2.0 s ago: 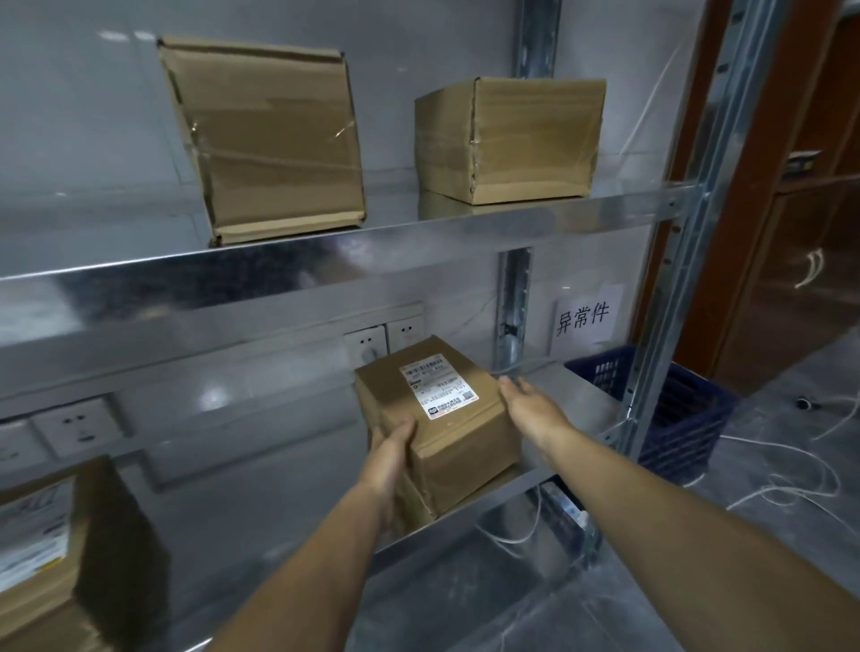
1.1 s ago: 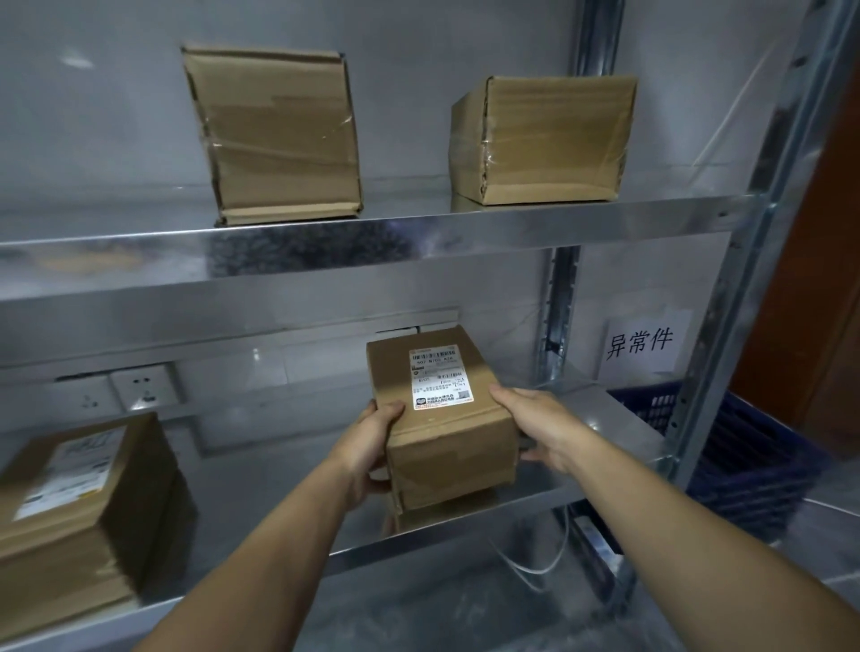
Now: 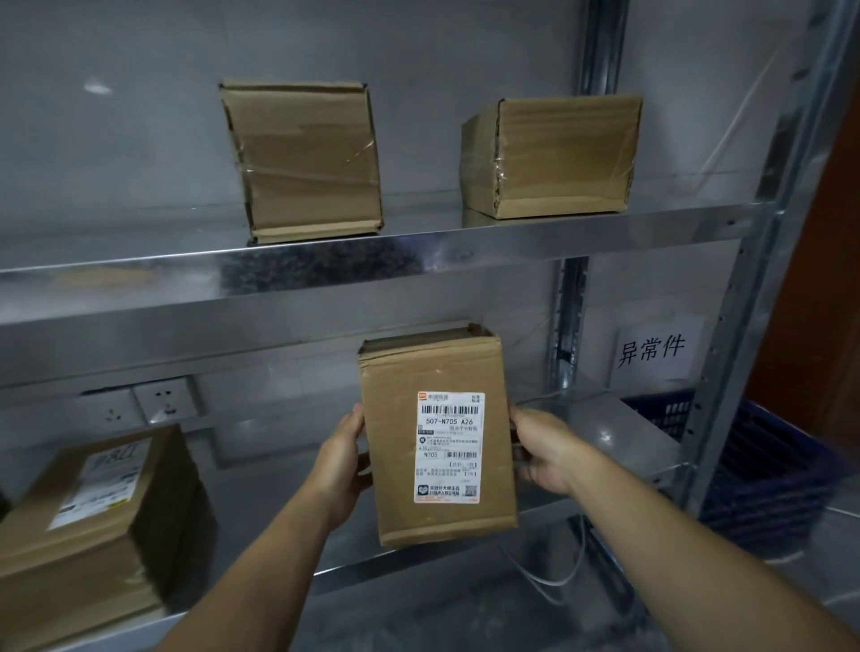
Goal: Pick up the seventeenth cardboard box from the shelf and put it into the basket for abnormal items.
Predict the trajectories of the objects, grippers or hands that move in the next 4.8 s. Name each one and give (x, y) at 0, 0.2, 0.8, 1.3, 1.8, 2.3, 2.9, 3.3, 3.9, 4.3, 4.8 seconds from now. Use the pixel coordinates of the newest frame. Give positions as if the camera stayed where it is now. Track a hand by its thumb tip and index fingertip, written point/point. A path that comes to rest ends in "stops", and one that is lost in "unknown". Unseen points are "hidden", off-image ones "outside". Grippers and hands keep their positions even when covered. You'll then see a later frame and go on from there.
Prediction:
brown cardboard box with white shipping label: (438, 437) (437, 438) (428, 437) (432, 400) (431, 429) (429, 431) (425, 429) (429, 416) (432, 422) (426, 424) (423, 430)
left hand: (363, 400)/(390, 410) (366, 406)/(385, 416) (360, 409)/(383, 413) (355, 396)/(382, 400) (355, 395)/(378, 401) (356, 400)/(375, 401) (350, 408)/(369, 412) (356, 414)/(369, 413) (350, 409)/(367, 408) (337, 414)/(352, 415) (357, 401)/(369, 393)
right hand: (486, 400)/(480, 426) (479, 406)/(474, 426) (484, 419)/(476, 430) (488, 390)/(475, 413) (491, 400)/(468, 405) (488, 410)/(468, 408) (488, 383)/(481, 403) (490, 402)/(474, 408) (485, 377)/(463, 405) (491, 401)/(476, 414) (477, 405)/(463, 409)

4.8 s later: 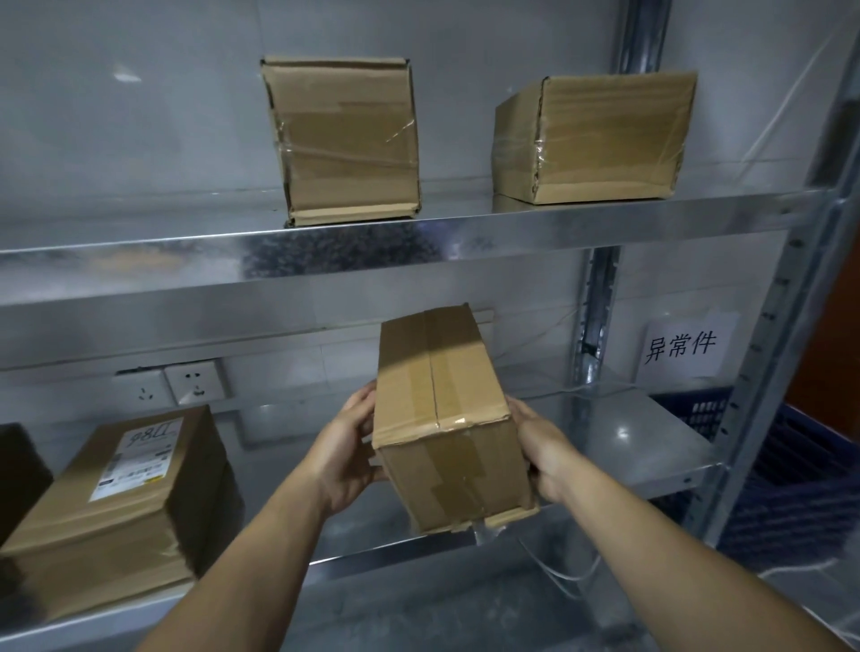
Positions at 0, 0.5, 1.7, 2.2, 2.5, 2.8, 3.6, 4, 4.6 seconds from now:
brown cardboard box with white shipping label: (449, 421) (447, 416) (436, 409) (435, 397) (438, 405) (433, 398) (435, 415) (443, 423) (457, 445)
left hand: (384, 389)/(396, 381) (386, 400)/(409, 405) (389, 376)/(398, 380) (381, 380)/(398, 379) (375, 365)/(392, 373) (374, 367)/(388, 370) (372, 417)/(388, 426) (390, 412)/(397, 398) (411, 415)/(406, 423)
right hand: (504, 397)/(489, 400) (497, 395)/(483, 401) (501, 370)/(482, 381) (496, 370)/(482, 364) (500, 364)/(482, 367) (494, 366)/(481, 372) (510, 424)/(489, 416) (508, 425)/(487, 428) (479, 407)/(481, 425)

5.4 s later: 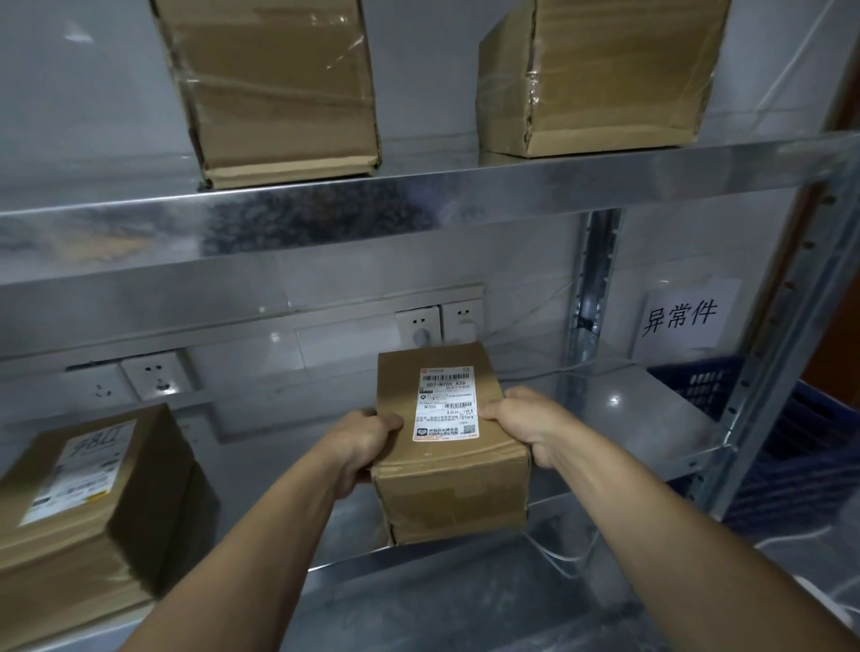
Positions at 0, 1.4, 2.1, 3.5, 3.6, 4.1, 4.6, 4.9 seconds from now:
brown cardboard box with white shipping label: (449, 442) (436, 422) (437, 418) (435, 421) (435, 421) (429, 409) (435, 434) (436, 445)
left hand: (396, 417)/(402, 426) (358, 353)/(381, 392) (374, 334)/(391, 366) (371, 359)/(384, 379) (370, 358)/(384, 377) (364, 354)/(374, 372) (351, 363)/(364, 407) (391, 418)/(379, 427)
right hand: (473, 416)/(472, 420) (503, 348)/(490, 354) (478, 322)/(470, 344) (473, 324)/(468, 345) (476, 317)/(468, 342) (488, 312)/(475, 334) (482, 347)/(471, 374) (467, 401)/(477, 397)

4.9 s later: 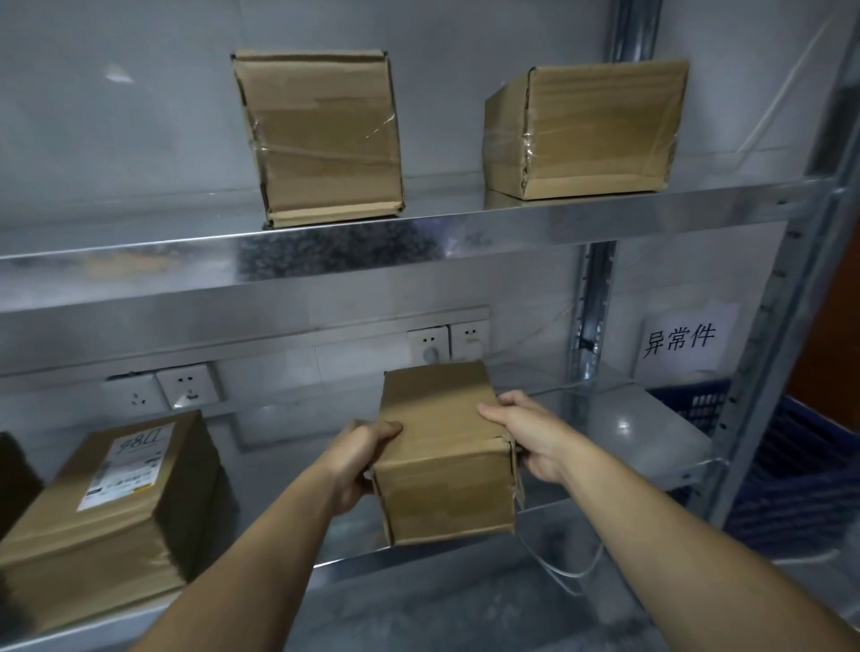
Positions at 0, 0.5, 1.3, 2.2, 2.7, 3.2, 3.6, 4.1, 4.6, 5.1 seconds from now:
brown cardboard box with white shipping label: (445, 450) (448, 453) (451, 455) (452, 454) (436, 430) (435, 432) (442, 460) (444, 461) (444, 461) (427, 412)
left hand: (404, 424)/(393, 434) (414, 430)/(401, 427) (417, 433)/(404, 426) (383, 421)/(389, 447) (361, 422)/(390, 433) (382, 411)/(385, 414) (398, 401)/(389, 416) (403, 411)/(405, 431) (403, 415)/(406, 430) (379, 372)/(386, 385)
right hand: (473, 410)/(482, 407) (466, 428)/(478, 410) (465, 430)/(486, 406) (482, 425)/(482, 412) (487, 417)/(477, 413) (481, 406)/(473, 399) (448, 381)/(447, 410) (449, 409)/(456, 423) (447, 413)/(457, 425) (468, 348)/(460, 372)

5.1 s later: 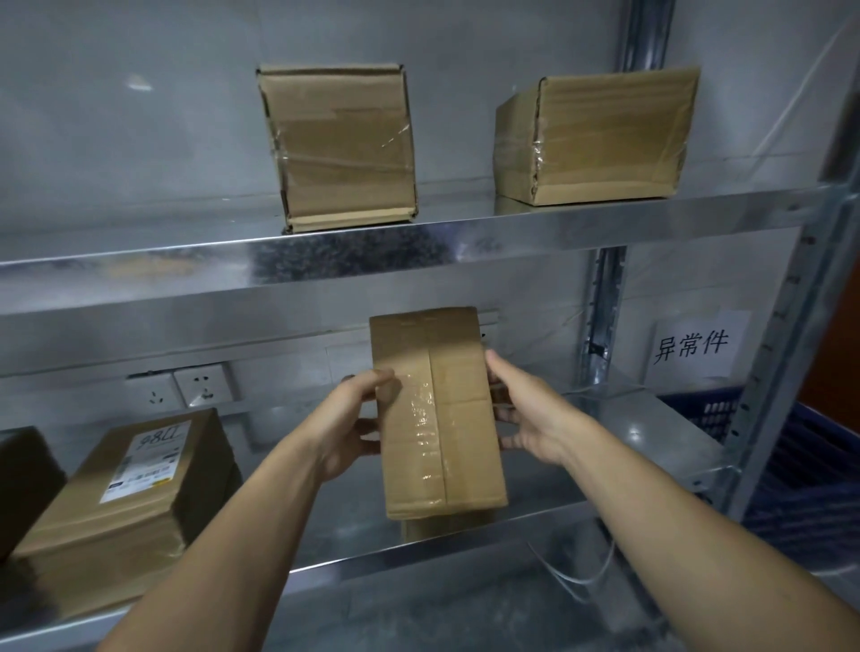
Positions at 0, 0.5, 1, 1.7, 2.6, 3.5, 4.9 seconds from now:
brown cardboard box with white shipping label: (437, 413) (434, 434) (426, 435) (427, 436) (433, 436) (443, 458) (436, 410)
left hand: (391, 373)/(397, 386) (392, 357)/(402, 392) (383, 386)/(397, 410) (384, 381)/(399, 398) (354, 358)/(399, 394) (410, 425)/(405, 432) (360, 398)/(395, 408)
right hand: (478, 350)/(470, 375) (463, 359)/(461, 388) (445, 378)/(462, 390) (451, 372)/(462, 390) (496, 348)/(477, 385) (461, 410)/(477, 410) (511, 400)/(510, 383)

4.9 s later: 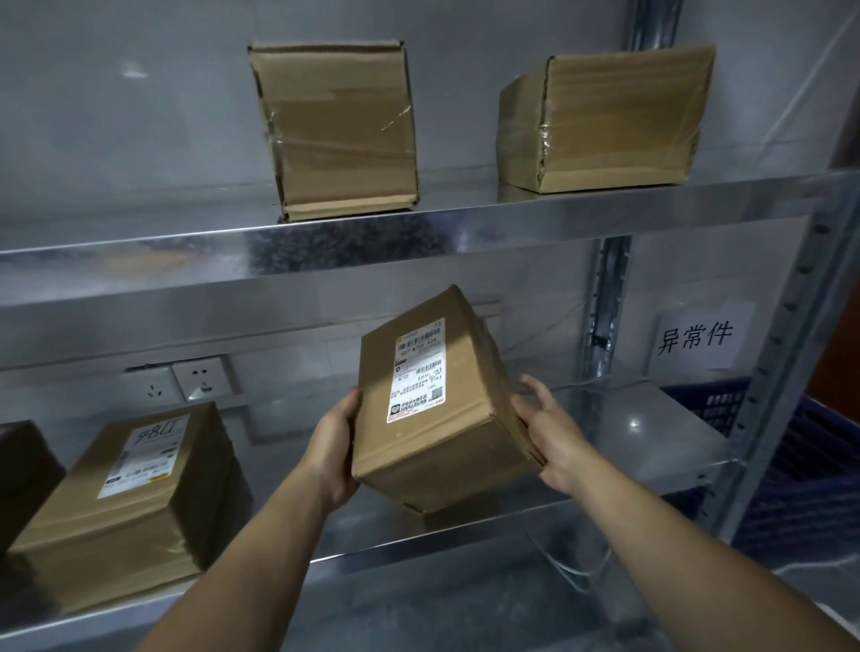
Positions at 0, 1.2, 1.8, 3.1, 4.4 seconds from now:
brown cardboard box with white shipping label: (438, 403) (477, 415) (753, 390) hidden outside
left hand: (360, 391)/(396, 402) (411, 387)/(447, 403) (649, 336)/(693, 371) unknown
right hand: (514, 394)/(513, 376) (533, 373)/(495, 402) outside/(802, 385) unknown

